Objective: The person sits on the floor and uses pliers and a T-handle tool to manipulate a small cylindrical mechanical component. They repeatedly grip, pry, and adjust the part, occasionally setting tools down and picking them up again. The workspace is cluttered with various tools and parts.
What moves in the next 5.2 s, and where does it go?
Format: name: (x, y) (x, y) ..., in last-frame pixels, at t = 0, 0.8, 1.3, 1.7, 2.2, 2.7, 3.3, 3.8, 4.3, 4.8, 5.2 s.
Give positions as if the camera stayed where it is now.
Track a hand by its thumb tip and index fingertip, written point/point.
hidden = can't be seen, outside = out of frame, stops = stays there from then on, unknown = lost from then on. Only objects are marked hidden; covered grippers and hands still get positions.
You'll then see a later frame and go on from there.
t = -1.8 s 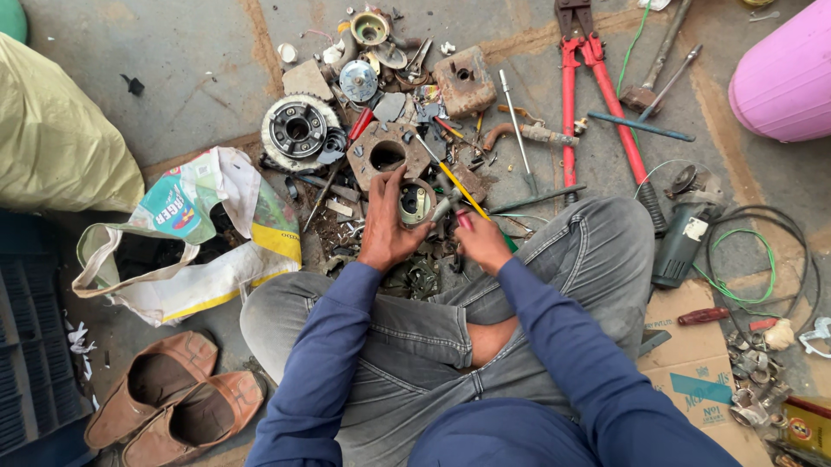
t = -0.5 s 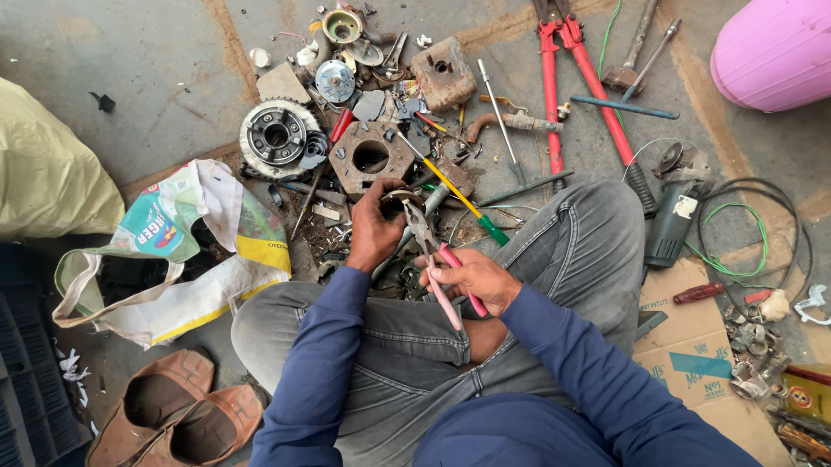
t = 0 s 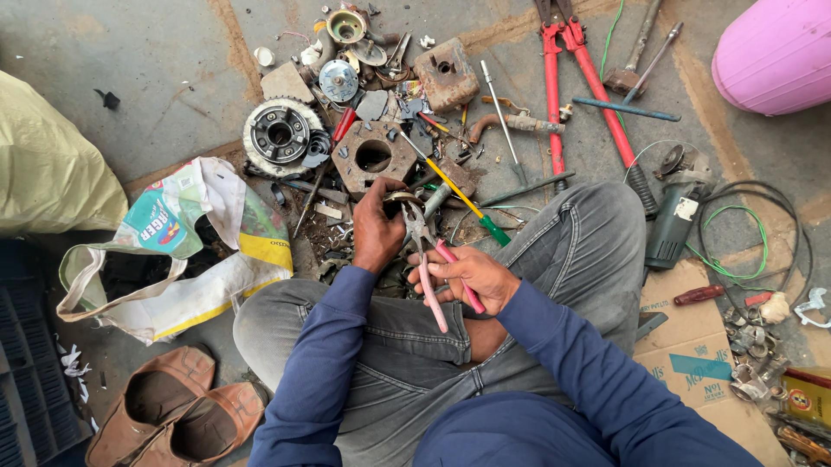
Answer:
pliers with red-pink handles: (431, 253) (434, 251) (431, 248) (429, 249) (429, 246) (431, 239) (424, 221) (417, 217) (410, 235) (386, 220) (399, 212)
round brass component: (401, 204) (407, 201) (405, 201) (405, 200) (408, 195) (426, 189) (431, 170) (440, 176) (436, 195) (402, 163) (411, 156)
left hand: (405, 208)/(401, 190) (399, 211)/(401, 184) (398, 212)/(397, 187) (395, 211)/(396, 186) (399, 211)/(399, 181) (413, 221)/(396, 227) (423, 285)/(400, 247) (412, 240)/(404, 213) (410, 232)/(403, 213) (402, 219)/(390, 213) (424, 221)/(401, 205)
right hand: (431, 265)/(412, 260) (442, 255)/(414, 255) (429, 260)/(420, 263) (426, 261)/(421, 265) (427, 256)/(417, 256) (419, 245)/(417, 242) (413, 213)/(409, 224) (399, 227)/(401, 210) (391, 247)/(401, 209) (430, 236)/(434, 208) (512, 191)/(501, 171)

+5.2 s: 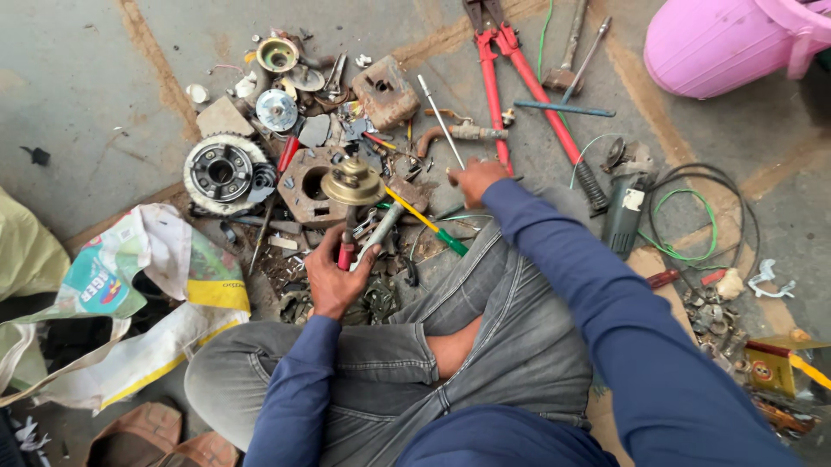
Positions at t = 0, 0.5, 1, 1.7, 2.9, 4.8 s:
pliers with red-pink handles: (348, 240) (341, 236) (334, 239) (347, 249) (320, 235) hidden
round brass component: (353, 182) (345, 178) (338, 180) (366, 197) (315, 179) hidden
T-handle wrench with dark handle and silver shaft: (447, 135) (451, 138) (504, 127) (525, 128) (502, 110) (503, 108)
left hand: (374, 245)/(350, 232) (354, 234)/(340, 229) (341, 231)/(326, 222) (345, 246)/(337, 223) (340, 222)/(331, 224) unknown
right hand: (466, 200)/(453, 181) (468, 182)/(463, 172) (551, 158)/(556, 142) (558, 161)/(561, 142) (516, 170)/(510, 156) outside

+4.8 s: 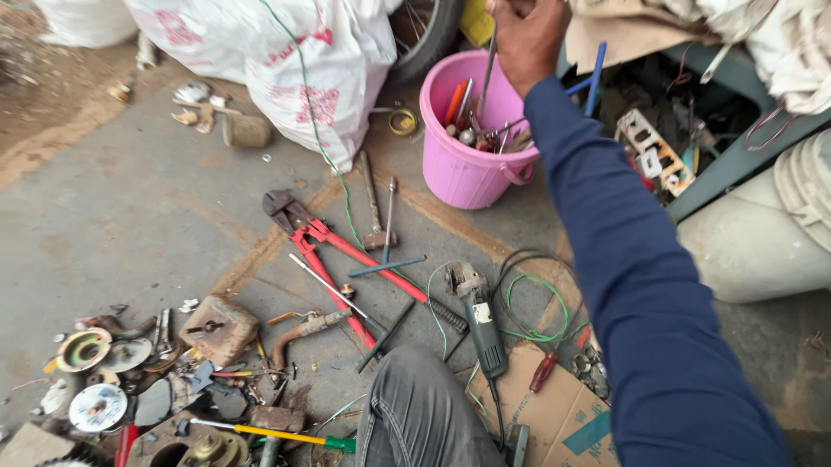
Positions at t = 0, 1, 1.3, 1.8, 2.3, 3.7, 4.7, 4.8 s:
round brass component: hidden (201, 443) (192, 437) (193, 438) (173, 446) (238, 446) (339, 449) (332, 446)
long T-handle tool with blue handle: (490, 65) (203, 425) (271, 341) (274, 392) (362, 374) (306, 401) (296, 340) (303, 330)
right hand: outside/(504, 5) (225, 381)/(204, 348) (277, 320)/(271, 308) (336, 372)/(316, 356) (427, 363)/(428, 348) (338, 350)/(332, 315) (346, 226)/(310, 222) (363, 224)/(318, 218)

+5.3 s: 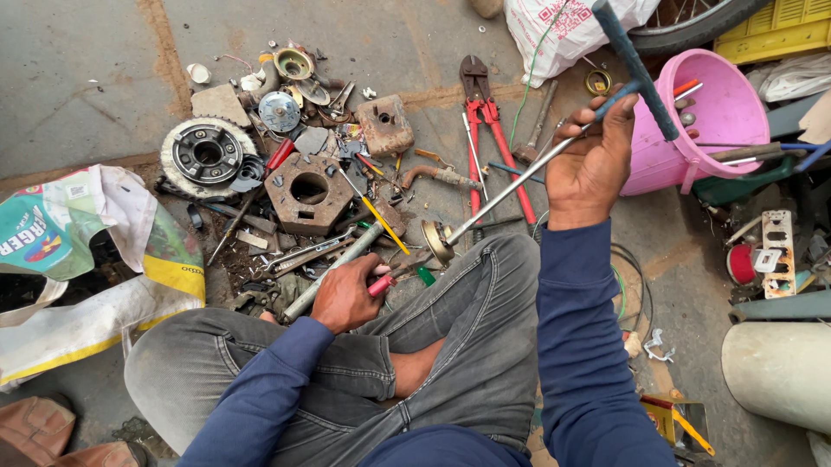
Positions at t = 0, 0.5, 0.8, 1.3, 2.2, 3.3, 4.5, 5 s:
pliers with red-pink handles: (391, 278) (388, 271) (382, 268) (372, 261) (345, 256) (354, 262) (374, 254) (365, 253)
round brass component: (438, 240) (431, 232) (424, 224) (411, 212) (376, 211) (391, 224) (415, 218) (401, 208)
long T-handle tool with blue handle: (552, 153) (547, 154) (538, 150) (576, 145) (581, 113) (674, 140) stops
left hand: (384, 286)/(377, 273) (381, 283)/(374, 270) (382, 281)/(375, 264) (379, 277)/(368, 257) (359, 271)/(340, 263) (354, 271)/(346, 253) (354, 270)/(345, 243) (359, 263)/(349, 250)
right hand: (633, 105)/(620, 98) (632, 106)/(607, 96) (615, 107)/(597, 88) (640, 98)/(631, 91) (587, 151)/(583, 121) (597, 174)/(594, 165) (428, 217)/(435, 228) (414, 204)/(427, 212)

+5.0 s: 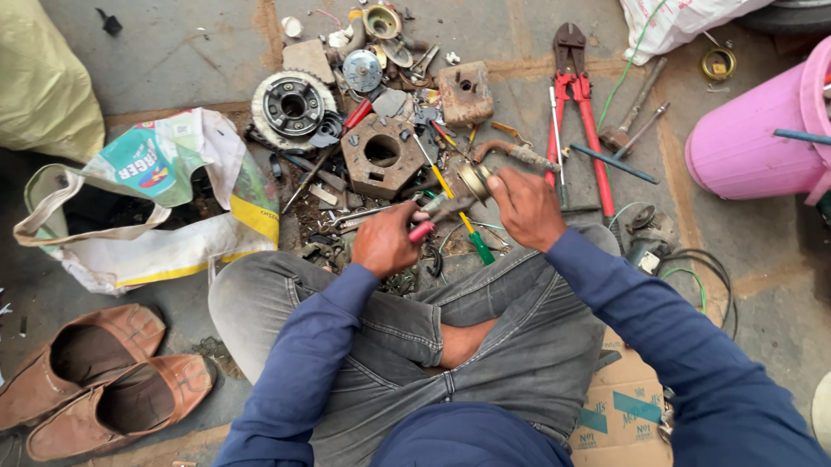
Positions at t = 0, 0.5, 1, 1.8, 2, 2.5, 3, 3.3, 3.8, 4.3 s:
pliers with red-pink handles: (432, 222) (420, 211) (421, 220) (427, 228) (428, 227) (413, 207) (384, 190) (384, 195) (367, 202) (389, 215)
round brass component: (476, 180) (461, 159) (468, 171) (468, 170) (463, 166) (434, 145) (392, 127) (403, 135) (405, 155) (438, 189)
left hand: (425, 231)/(417, 217) (429, 235)/(414, 215) (431, 236)/(421, 215) (441, 258)/(432, 241) (446, 263)/(440, 253) (434, 237)/(421, 227) (400, 211)/(382, 200) (384, 202)/(372, 189) (365, 207)/(356, 190) (375, 223)/(371, 199)
right hand: (492, 177)/(503, 188) (496, 157)/(493, 145) (461, 206)/(490, 127) (476, 200)/(491, 141) (474, 194)/(476, 136) (509, 157)/(504, 147) (429, 234)/(426, 234) (421, 239)/(423, 235) (416, 240)/(421, 238) (447, 227)/(447, 213)

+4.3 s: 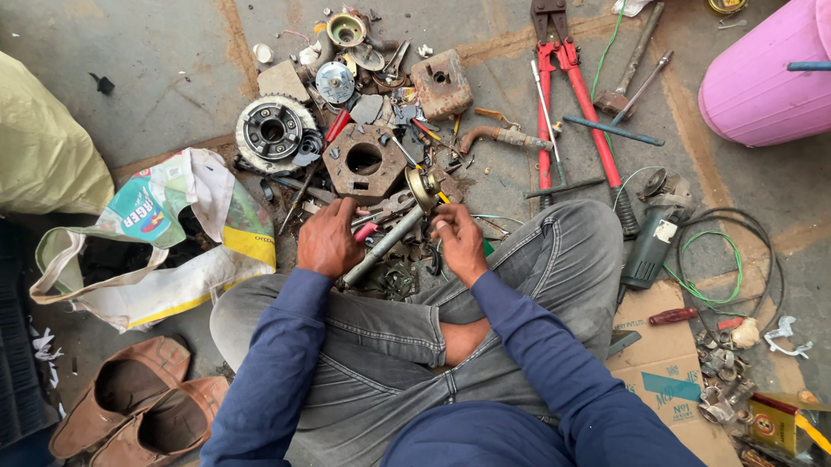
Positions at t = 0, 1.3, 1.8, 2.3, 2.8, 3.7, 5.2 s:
pliers with red-pink handles: (377, 222) (387, 230) (391, 236) (390, 235) (394, 245) (391, 228) (403, 223)
round brass component: (422, 188) (426, 209) (424, 211) (417, 220) (423, 220) (434, 217) (440, 200)
left hand: (364, 232)/(356, 209) (363, 235)/(360, 221) (367, 232)/(362, 223) (372, 231)/(362, 218) (387, 255)/(369, 250) (388, 244)/(371, 233) (396, 258)/(401, 216)
right hand: (442, 223)/(440, 210) (427, 228)/(444, 203) (436, 226)/(437, 209) (430, 230)/(432, 212) (432, 227)/(437, 215) (439, 218)/(444, 207) (452, 210)/(458, 195)

